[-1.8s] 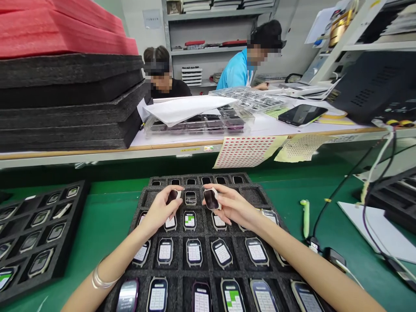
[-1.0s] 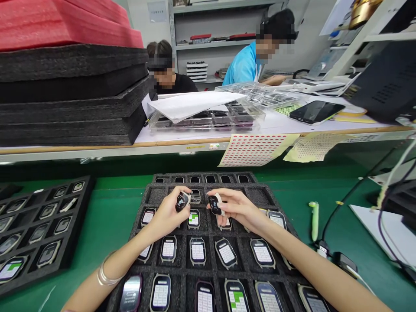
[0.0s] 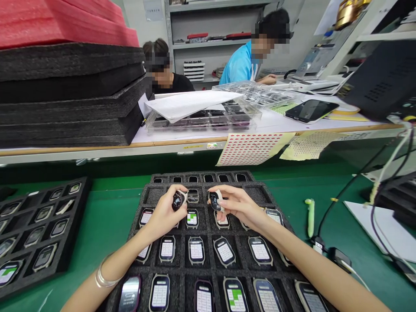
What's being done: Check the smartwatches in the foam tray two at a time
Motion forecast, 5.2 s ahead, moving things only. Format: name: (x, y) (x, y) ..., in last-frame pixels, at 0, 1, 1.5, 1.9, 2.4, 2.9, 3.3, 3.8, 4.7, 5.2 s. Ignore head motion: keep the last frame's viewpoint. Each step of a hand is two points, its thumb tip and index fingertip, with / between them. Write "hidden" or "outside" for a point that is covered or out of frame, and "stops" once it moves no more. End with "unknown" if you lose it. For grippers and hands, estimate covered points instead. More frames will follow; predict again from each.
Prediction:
silver smartwatch: (178, 200) (191, 204) (190, 204) (182, 205) (183, 207) (183, 208) (182, 206) (182, 205) (189, 204) (190, 205)
silver smartwatch: (215, 200) (215, 203) (215, 204) (212, 207) stops
left hand: (184, 204)/(187, 191) (192, 208)/(195, 195) (196, 209)/(194, 197) (193, 208)/(192, 198) (188, 211)/(193, 199) (188, 211)/(193, 200) (188, 210)/(193, 198) (187, 210)/(191, 198) (190, 204)/(194, 192) (193, 207)/(197, 195)
right hand: (218, 202)/(209, 190) (216, 206)/(206, 186) (216, 203)/(206, 186) (215, 207)/(205, 194) (216, 210)/(203, 195) (215, 210)/(203, 196) (216, 209)/(204, 195) (216, 208)/(204, 194) (214, 208)/(204, 194) (214, 208)/(204, 191)

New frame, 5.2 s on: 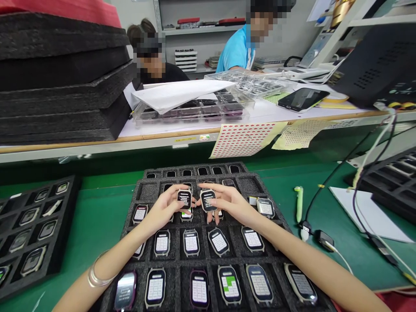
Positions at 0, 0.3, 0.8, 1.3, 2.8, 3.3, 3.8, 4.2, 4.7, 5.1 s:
silver smartwatch: (184, 198) (184, 198) (181, 196) (180, 198) (146, 191) stops
silver smartwatch: (208, 200) (208, 200) (236, 185) (248, 184) (251, 185) stops
silver smartwatch: (167, 186) (167, 186) (167, 186) (167, 186) (183, 192) (182, 199) (182, 202) (181, 201) stops
silver smartwatch: (229, 184) (229, 184) (229, 184) (229, 184) (209, 190) (210, 204) (208, 202) stops
left hand: (186, 200)/(190, 188) (187, 200)/(187, 183) (187, 196)/(187, 185) (186, 193)/(187, 187) (189, 183)/(192, 180) (191, 202)/(191, 190) (189, 205)/(191, 192) (189, 204)/(191, 189) (189, 204)/(190, 188) (186, 202)/(188, 186)
right hand: (208, 200)/(197, 183) (206, 205)/(197, 184) (235, 194)/(229, 178) (240, 184)/(237, 178) (213, 190)/(203, 176) (218, 203)/(200, 190) (212, 203)/(198, 187) stops

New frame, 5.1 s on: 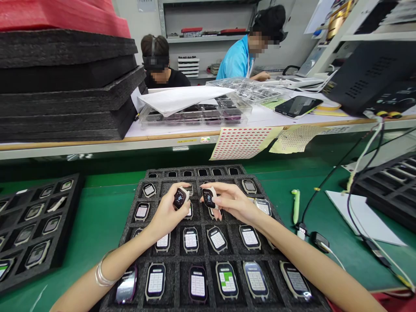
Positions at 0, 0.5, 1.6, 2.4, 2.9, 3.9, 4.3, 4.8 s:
silver smartwatch: (209, 198) (211, 199) (210, 197) (228, 186) hidden hidden hidden (227, 185)
silver smartwatch: (208, 187) (208, 187) (208, 187) (208, 187) (208, 186) (195, 192) (200, 189) (201, 193)
left hand: (187, 200)/(189, 185) (186, 199)/(187, 184) (189, 202)/(192, 186) (186, 200)/(185, 182) (189, 200)/(182, 189) (187, 204)/(181, 191) (185, 202)/(180, 190) (188, 204)/(186, 191)
right hand: (213, 199)/(202, 186) (214, 199)/(203, 187) (209, 195)/(201, 181) (228, 193)/(222, 179) (203, 190)/(205, 184) (199, 195)/(192, 184) (205, 184)/(194, 178) (205, 184)/(193, 184)

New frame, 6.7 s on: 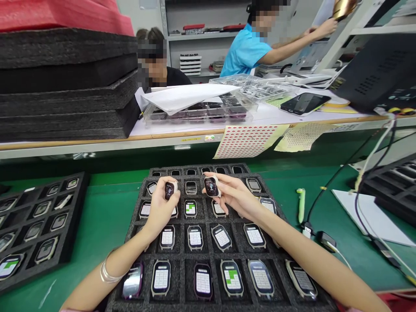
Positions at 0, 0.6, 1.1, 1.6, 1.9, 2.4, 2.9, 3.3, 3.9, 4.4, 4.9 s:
silver smartwatch: hidden (176, 196) (183, 191) (186, 193) (187, 193) (185, 190) (184, 191) (183, 192) (178, 187) (181, 190) (184, 192)
silver smartwatch: (211, 186) (210, 192) (206, 193) (208, 193) (209, 195) (208, 191) (211, 184) hidden hidden hidden (211, 182)
silver smartwatch: (190, 187) (190, 187) (190, 187) hidden hidden hidden hidden (193, 182) (203, 179) (206, 197) (208, 202)
right hand: (217, 184)/(205, 172) (214, 188)/(202, 177) (210, 189)/(198, 181) (211, 190)/(201, 179) (209, 192)/(201, 181) (208, 202)/(202, 178) (205, 192)/(199, 177) (190, 186)/(188, 184) (206, 178)/(200, 167) (212, 197)/(198, 183) (214, 202)/(198, 187)

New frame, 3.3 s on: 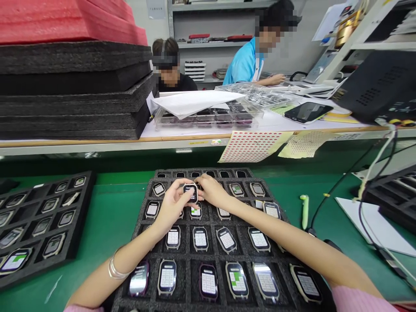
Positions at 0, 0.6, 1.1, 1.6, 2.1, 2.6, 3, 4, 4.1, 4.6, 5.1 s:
silver smartwatch: (198, 185) (210, 182) (214, 199) (216, 204) (217, 203) (218, 201) (217, 201) (217, 197) (215, 197) (219, 203) (221, 205)
right hand: (195, 188)/(194, 187) (213, 181)/(206, 170) (220, 200)/(206, 186) (222, 204)/(206, 190) (224, 204)/(207, 190) (224, 202)/(209, 189) (222, 199)/(207, 186) (217, 197)/(208, 181) (218, 197)/(209, 179) (225, 204)/(210, 190) (228, 205)/(210, 191)

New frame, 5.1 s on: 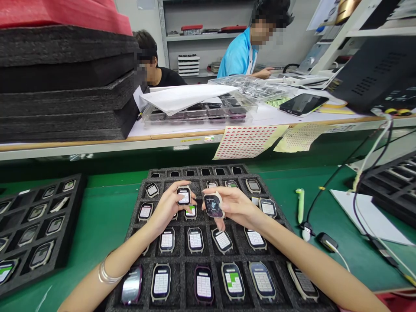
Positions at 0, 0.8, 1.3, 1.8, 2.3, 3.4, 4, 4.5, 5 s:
left hand: (185, 196)/(190, 183) (185, 197)/(190, 183) (185, 197)/(190, 183) (186, 197)/(190, 184) (188, 199)/(194, 185) (188, 200)/(193, 186) (188, 197)/(193, 185) (192, 204)/(193, 191) (191, 200)/(190, 190)
right hand: (221, 205)/(203, 191) (217, 203)/(201, 189) (219, 198)/(205, 183) (216, 199)/(202, 183) (213, 201)/(201, 183) (216, 204)/(200, 189) (215, 202)/(201, 188) (222, 213)/(203, 192) (227, 213)/(206, 191)

